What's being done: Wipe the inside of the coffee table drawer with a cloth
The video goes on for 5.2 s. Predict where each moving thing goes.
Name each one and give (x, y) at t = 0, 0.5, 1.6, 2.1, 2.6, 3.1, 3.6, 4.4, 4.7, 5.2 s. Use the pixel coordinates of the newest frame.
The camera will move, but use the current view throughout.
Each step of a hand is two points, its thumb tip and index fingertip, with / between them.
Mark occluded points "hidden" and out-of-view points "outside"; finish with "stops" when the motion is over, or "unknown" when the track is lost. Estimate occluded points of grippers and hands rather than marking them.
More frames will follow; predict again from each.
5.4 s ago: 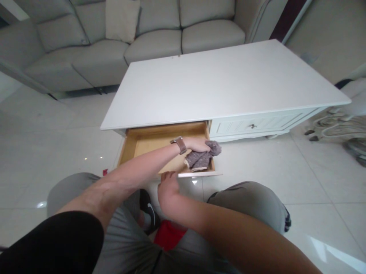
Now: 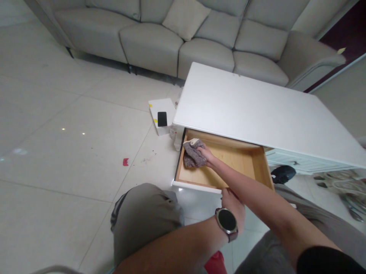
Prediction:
brown patterned cloth: (194, 153) (205, 157) (202, 140) (240, 149) (195, 139) (250, 152) (251, 172) (265, 169) (259, 159) (272, 179)
right hand: (196, 148)/(197, 142) (205, 175)/(198, 157) (205, 144)/(201, 143) (242, 153)/(236, 149) (195, 140)/(192, 139) (252, 156)/(249, 153) (250, 174)/(250, 170) (263, 171)/(262, 168) (256, 167)/(257, 154) (273, 186)/(265, 175)

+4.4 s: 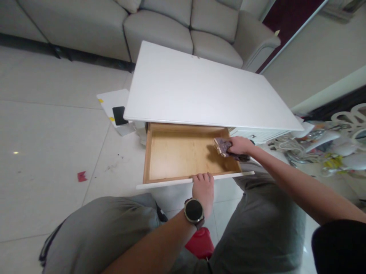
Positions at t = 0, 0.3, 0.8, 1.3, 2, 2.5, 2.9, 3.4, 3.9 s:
brown patterned cloth: (229, 148) (225, 140) (236, 156) (234, 156) (219, 148) (218, 146) (191, 151) (173, 154) (201, 144)
left hand: (209, 182)/(208, 174) (209, 182)/(209, 174) (208, 182)/(208, 175) (208, 182)/(208, 175) (209, 181)/(209, 174) (211, 186)/(216, 176) (215, 188)/(219, 178) stops
right hand: (228, 151)/(228, 148) (224, 147)/(223, 136) (237, 161)/(231, 153) (236, 161)/(231, 154) (221, 158)/(217, 153) (223, 159)/(217, 147) (197, 161)/(188, 152) (179, 165)/(172, 157) (200, 155)/(196, 145)

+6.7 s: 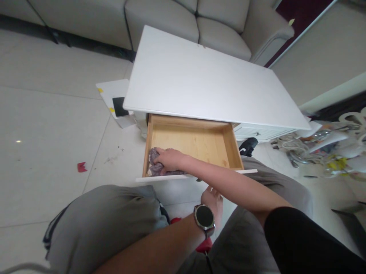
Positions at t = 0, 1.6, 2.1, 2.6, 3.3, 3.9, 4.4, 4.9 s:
brown patterned cloth: (160, 163) (197, 148) (188, 141) (226, 139) (238, 141) (220, 154) (227, 146) (223, 146)
right hand: (160, 175)/(154, 165) (206, 156)/(202, 140) (195, 148)/(190, 137) (241, 138)/(229, 137) (247, 147)/(237, 138) (224, 161)/(218, 146) (232, 144)/(226, 135) (236, 145)/(215, 135)

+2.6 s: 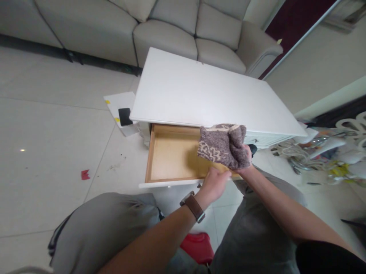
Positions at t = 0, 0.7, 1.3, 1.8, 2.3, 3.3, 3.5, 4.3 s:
brown patterned cloth: (224, 146) (235, 148) (218, 160) (225, 153) (220, 152) (230, 165) (229, 165) (194, 147)
left hand: (230, 172)/(229, 174) (208, 147)/(206, 149) (216, 150)/(216, 148) (227, 159)/(225, 145) (233, 168)/(225, 147) (232, 165)/(226, 153) (229, 162)/(226, 152) unknown
right hand: (238, 145)/(227, 144) (243, 153)/(233, 145) (222, 166)/(216, 152) (229, 151)/(224, 142) (232, 152)/(213, 142) (243, 150)/(234, 149) (239, 166)/(227, 160) (197, 155)/(194, 143)

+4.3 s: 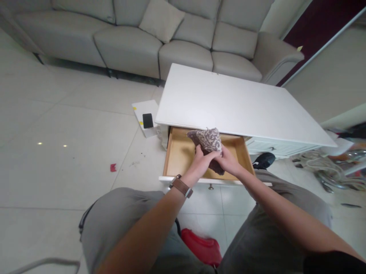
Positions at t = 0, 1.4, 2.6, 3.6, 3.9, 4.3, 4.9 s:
brown patterned cloth: (208, 148) (197, 157) (215, 150) (219, 150) (227, 153) (226, 160) (192, 160)
right hand: (210, 155)/(208, 145) (230, 185)/(222, 183) unknown

